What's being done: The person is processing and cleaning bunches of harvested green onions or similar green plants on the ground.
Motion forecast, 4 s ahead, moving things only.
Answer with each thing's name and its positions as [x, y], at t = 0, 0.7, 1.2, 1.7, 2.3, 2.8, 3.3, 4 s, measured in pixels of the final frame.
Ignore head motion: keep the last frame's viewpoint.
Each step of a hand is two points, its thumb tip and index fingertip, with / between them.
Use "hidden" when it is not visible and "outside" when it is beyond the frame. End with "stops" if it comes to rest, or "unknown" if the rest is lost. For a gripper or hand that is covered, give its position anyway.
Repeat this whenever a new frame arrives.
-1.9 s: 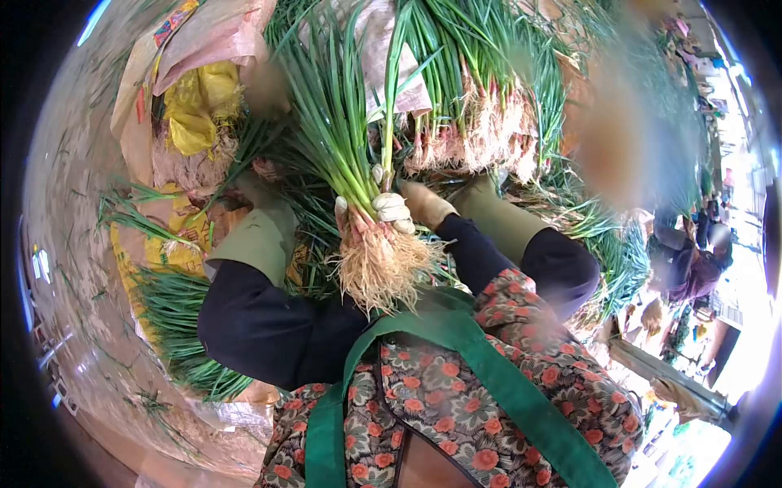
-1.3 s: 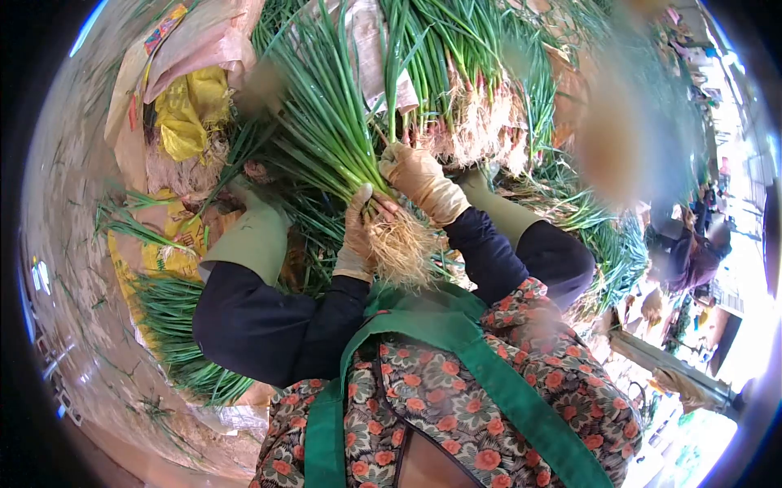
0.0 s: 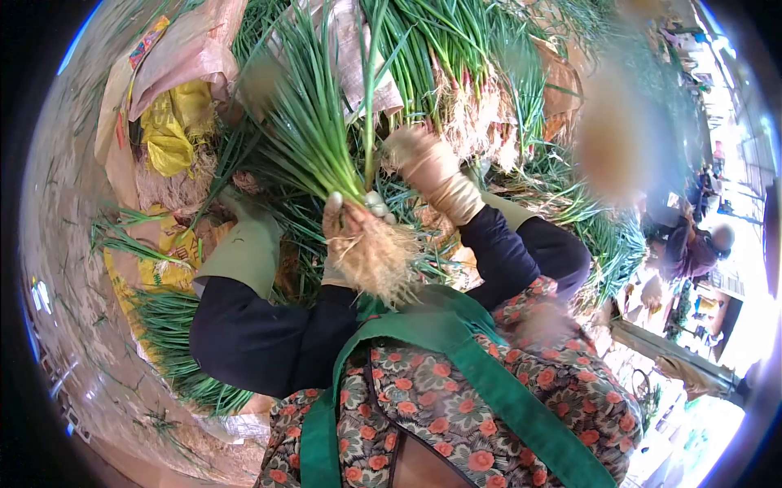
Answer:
large bunch of green onions: [332, 165] [341, 160] [340, 161] [337, 160] [334, 151] [340, 158] [339, 161] [346, 152]
left hand: [332, 195]/[362, 192] [360, 185]/[381, 198] [361, 188]/[384, 201] [346, 196]/[377, 180] [343, 180]/[374, 175] [346, 185]/[380, 185] [349, 191]/[377, 185] [353, 186]/[383, 185]
right hand: [398, 149]/[393, 142] [407, 209]/[400, 200] [394, 175]/[396, 169] [392, 194]/[396, 191] [434, 130]/[439, 128] [406, 195]/[391, 192] [404, 135]/[397, 141] [406, 197]/[402, 185]

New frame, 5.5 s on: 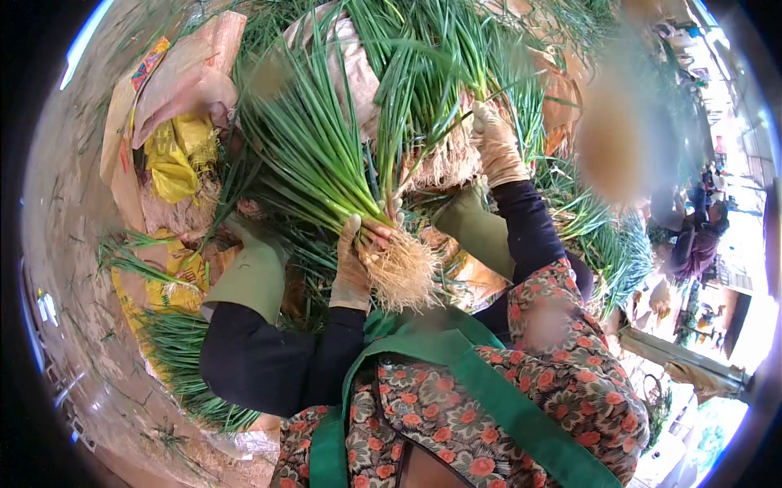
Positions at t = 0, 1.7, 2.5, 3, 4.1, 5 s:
large bunch of green onions: [340, 183] hidden [339, 230] [350, 217] [359, 228] [421, 269]
right hand: [466, 111]/[457, 112] [382, 251]/[396, 250] [416, 169]/[423, 173] [387, 206]/[389, 217] [408, 221]/[398, 206] [528, 316]/[530, 268]

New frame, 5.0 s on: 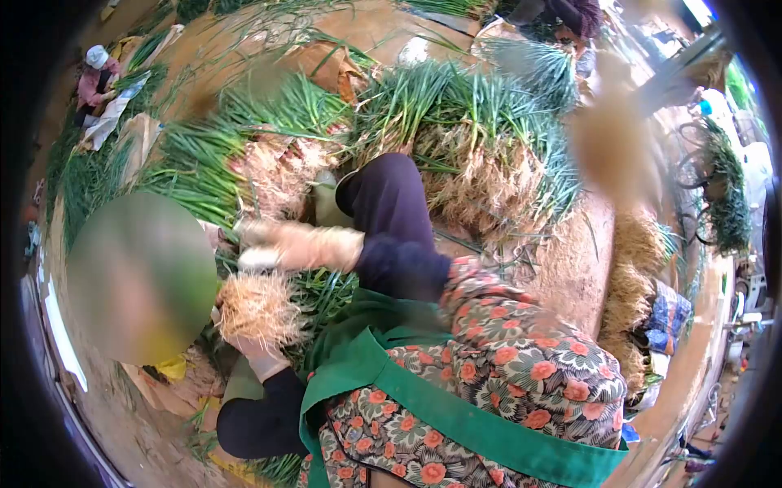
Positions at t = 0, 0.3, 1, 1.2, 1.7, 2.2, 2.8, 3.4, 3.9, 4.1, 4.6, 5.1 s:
large bunch of green onions: [238, 293] [183, 309] [160, 408] [153, 398] [159, 378] [164, 384] [165, 404] [168, 421] [171, 435] [171, 436] outside [282, 486]
left hand: [226, 314]/[239, 296] [190, 338]/[195, 313] [209, 480]/[167, 426] [196, 471]/[161, 414] [180, 431]/[160, 401] [189, 440]/[168, 405] [189, 448]/[166, 416] unknown
right hand: [251, 264]/[237, 236] [223, 337]/[217, 336] [175, 341]/[160, 310] [190, 337]/[188, 328] [222, 394]/[221, 396] [184, 332]/[179, 318] [275, 301]/[259, 287] [234, 307]/[235, 292] [225, 336]/[217, 329] [197, 377]/[171, 363] [257, 335]/[250, 329] [283, 326]/[277, 318]

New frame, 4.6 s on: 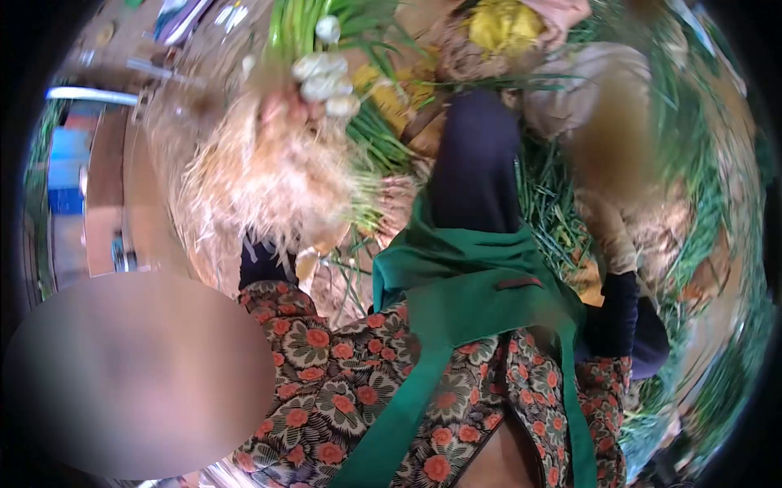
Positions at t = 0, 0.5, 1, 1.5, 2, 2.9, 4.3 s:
large bunch of green onions: [299, 79] [331, 142] [371, 163] hidden hidden hidden hidden
armful of untrimmed green onions: hidden hidden [677, 155] [677, 155] [665, 148] [647, 131] [637, 131]
left hand: [272, 67]/[306, 47] [359, 130]/[373, 130] [381, 182]/[395, 183] [393, 47]/[395, 37] [653, 177]/[633, 172] [659, 160]/[655, 164] [570, 116]/[572, 114]
right hand: [581, 206]/[581, 193] [584, 241]/[587, 230] [713, 257]/[711, 250] [683, 219]/[686, 221] [662, 191]/[666, 182] [692, 219]/[694, 210] [617, 205]/[614, 201]

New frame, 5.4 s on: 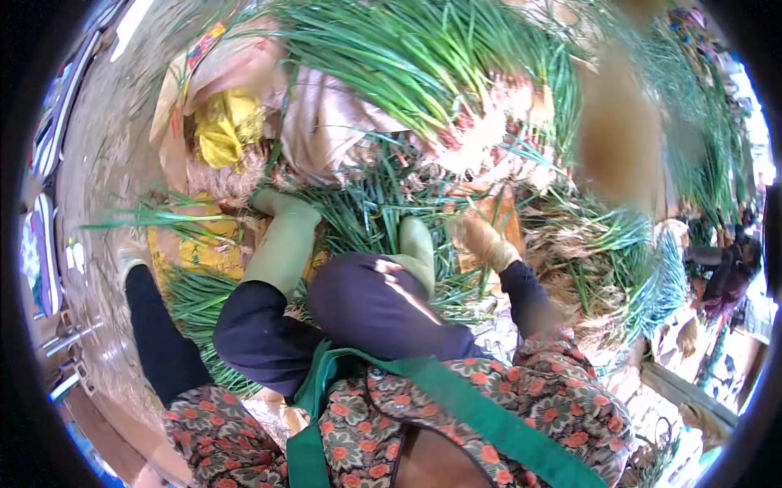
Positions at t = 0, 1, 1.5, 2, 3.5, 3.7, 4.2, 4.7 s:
small bunch of green onions: hidden hidden [399, 177] [392, 190] [376, 197] [365, 193] [374, 193] [382, 201]
left hand: [129, 220]/[138, 215] [398, 202]/[403, 193] [412, 217]/[421, 218] [397, 225]/[410, 228] [375, 218]/[395, 215] [385, 206]/[398, 205] [409, 211]/[406, 211] [412, 220]/[405, 218]
right hand: [452, 232]/[454, 228] [431, 172]/[436, 168] [409, 208]/[414, 206] [391, 204]/[393, 208] [414, 193]/[414, 191] [431, 200]/[432, 192] [422, 234]/[414, 228] [407, 191]/[400, 202]

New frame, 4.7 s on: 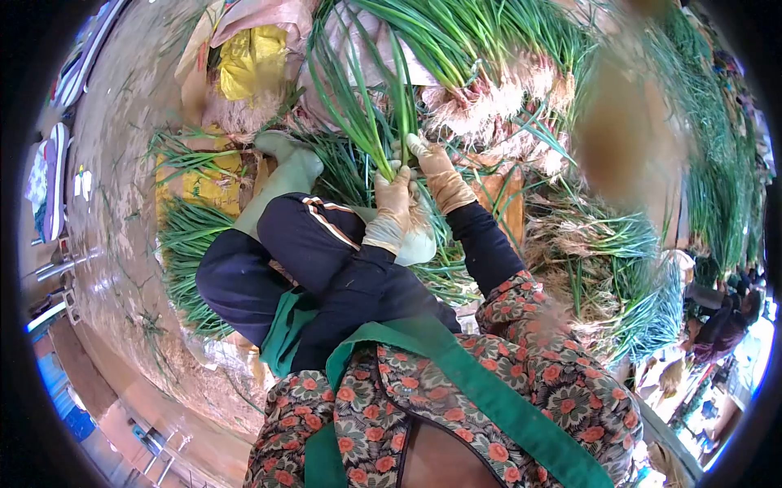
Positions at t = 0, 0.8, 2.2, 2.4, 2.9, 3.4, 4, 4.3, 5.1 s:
left hand: [408, 167]/[401, 164] [397, 174]/[403, 173] [397, 174]/[406, 169] [394, 173]/[409, 167] [387, 161]/[402, 163] [414, 172]/[412, 170] [408, 175]/[417, 177] [398, 172]/[405, 174] [390, 157]/[398, 155]
right hand: [408, 138]/[400, 149] [418, 153]/[417, 146] [412, 136]/[404, 147] [400, 140]/[395, 154] [430, 193]/[435, 192] [423, 196]/[419, 187] [406, 138]/[403, 150] [418, 137]/[411, 143] [444, 124]/[452, 122]

